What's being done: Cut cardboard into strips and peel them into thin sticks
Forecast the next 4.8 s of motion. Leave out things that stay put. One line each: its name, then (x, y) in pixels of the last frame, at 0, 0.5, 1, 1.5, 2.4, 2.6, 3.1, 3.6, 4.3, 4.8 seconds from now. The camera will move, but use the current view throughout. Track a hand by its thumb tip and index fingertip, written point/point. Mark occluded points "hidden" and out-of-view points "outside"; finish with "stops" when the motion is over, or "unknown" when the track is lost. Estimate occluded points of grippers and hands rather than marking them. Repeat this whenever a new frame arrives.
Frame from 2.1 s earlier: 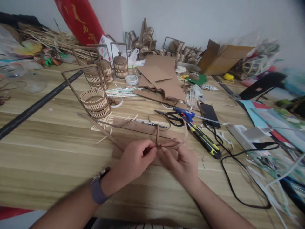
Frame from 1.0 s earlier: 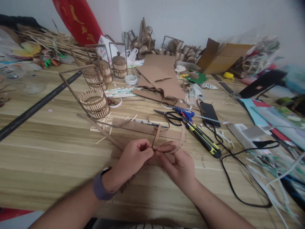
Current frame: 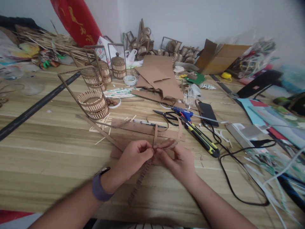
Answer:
curled brown paper layer: (178, 138) (179, 140) (177, 139) (167, 139) (178, 142) (173, 138) (171, 135) (170, 132) (170, 136) (174, 136)
left hand: (154, 151)/(153, 157) (151, 151)/(148, 157) (151, 151)/(147, 156) (151, 152)/(148, 158) (154, 152)/(152, 157) (153, 154)/(150, 157) (160, 150)/(156, 161) (160, 149)/(156, 159) (157, 151)/(156, 161) (155, 150)/(155, 157)
right hand: (159, 149)/(157, 149) (157, 151)/(155, 152) (157, 150)/(156, 150) (160, 145)/(162, 146) (158, 150)/(156, 149) (159, 147)/(159, 147) (162, 144)/(163, 147) (158, 150)/(154, 151) (162, 144)/(163, 149) (157, 152)/(154, 156)

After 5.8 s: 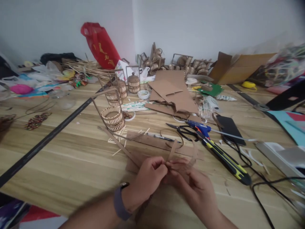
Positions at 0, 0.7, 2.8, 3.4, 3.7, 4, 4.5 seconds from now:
curled brown paper layer: (193, 158) (190, 156) hidden hidden hidden (182, 155) (181, 156)
left hand: (165, 169)/(165, 176) (178, 166)/(176, 182) (167, 173)/(169, 180) (170, 172)/(176, 178) (168, 172)/(172, 178) stops

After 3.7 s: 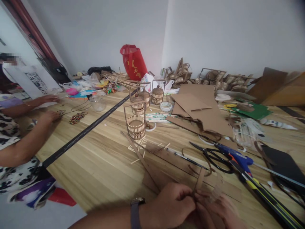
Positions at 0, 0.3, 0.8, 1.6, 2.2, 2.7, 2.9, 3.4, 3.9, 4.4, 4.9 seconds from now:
narrow cardboard strip: (194, 193) (193, 194) (194, 197) (195, 196) (196, 195) (198, 195) (197, 196) (196, 197) (195, 197) (198, 199) (196, 199)
curled brown paper layer: hidden (212, 188) (213, 190) (215, 193) (227, 197) (224, 196) (220, 194) (218, 186) (212, 182) (212, 182) (219, 187)
left hand: (192, 204)/(197, 213) (192, 201)/(195, 213) (194, 202)/(196, 214) (204, 199)/(202, 216) (199, 202)/(201, 217) (210, 202)/(204, 220) (210, 202)/(205, 221) (208, 203)/(203, 215) (204, 196)/(200, 212) (203, 203)/(197, 219) (205, 201)/(200, 218)

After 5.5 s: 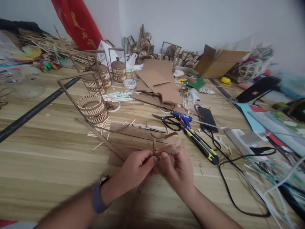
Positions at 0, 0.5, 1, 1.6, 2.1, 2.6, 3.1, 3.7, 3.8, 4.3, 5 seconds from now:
narrow cardboard strip: (154, 158) (153, 157) (153, 157) (153, 156) (153, 156) (152, 157) (144, 173) (135, 188) (134, 189) (138, 183) (141, 182)
curled brown paper layer: (174, 142) (173, 143) (170, 141) (167, 142) (169, 141) (167, 141) (166, 142) (166, 140) (166, 140) (163, 140) (166, 138)
right hand: (163, 153)/(161, 152) (159, 158)/(154, 157) (164, 148)/(163, 153) (158, 154)/(155, 154) (159, 154)/(156, 155) (160, 152)/(160, 157) (157, 155)/(157, 157) (158, 153)/(160, 158) (160, 151)/(162, 156) (157, 154)/(158, 159) (163, 148)/(165, 152)

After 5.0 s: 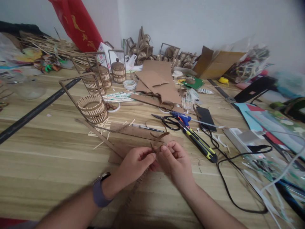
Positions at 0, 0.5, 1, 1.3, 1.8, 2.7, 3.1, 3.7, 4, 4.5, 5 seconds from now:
curled brown paper layer: (164, 137) (163, 138) (163, 137) (165, 137) (168, 142) (171, 139) (172, 139) (172, 139) (172, 137) (170, 139) (174, 140)
right hand: (162, 146)/(164, 150) (158, 152)/(161, 157) (161, 147)/(163, 151) (155, 153)/(155, 154) (157, 156)/(151, 155) (160, 150)/(157, 149) (160, 153)/(156, 149) (161, 152)/(160, 152) (161, 151)/(159, 149) (157, 155)/(152, 152) (161, 150)/(159, 148)

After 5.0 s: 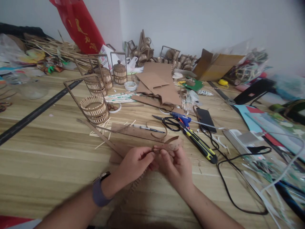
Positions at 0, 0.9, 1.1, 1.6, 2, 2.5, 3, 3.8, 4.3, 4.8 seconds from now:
narrow cardboard strip: (137, 181) (135, 181) (135, 181) (129, 187) (129, 185) (117, 194) (147, 154) (104, 123) (101, 123) (95, 123)
curled brown paper layer: (174, 140) (174, 136) (174, 138) (169, 136) (175, 133) (157, 140) (165, 159) (171, 123) (174, 123) (196, 118)
long thin cardboard strip: (102, 137) (102, 137) (102, 137) (102, 137) (102, 137) (102, 137) (102, 137) (104, 141) (103, 129) (86, 125)
left hand: (156, 154)/(157, 163) (155, 152)/(156, 160) (154, 152)/(158, 157) (154, 154)/(155, 164) (157, 153)/(155, 163) (157, 156)/(153, 167) (166, 173)/(154, 171) (108, 135)/(113, 135) (100, 132)/(106, 135) (103, 131)/(108, 135)
right hand: (161, 150)/(160, 148) (161, 149)/(158, 148) (159, 151)/(157, 148) (162, 145)/(159, 145) (164, 143)/(166, 144) (157, 147)/(160, 158) (166, 154)/(165, 164) (182, 133)/(177, 138) (179, 134)/(174, 138) (194, 127)/(190, 134)

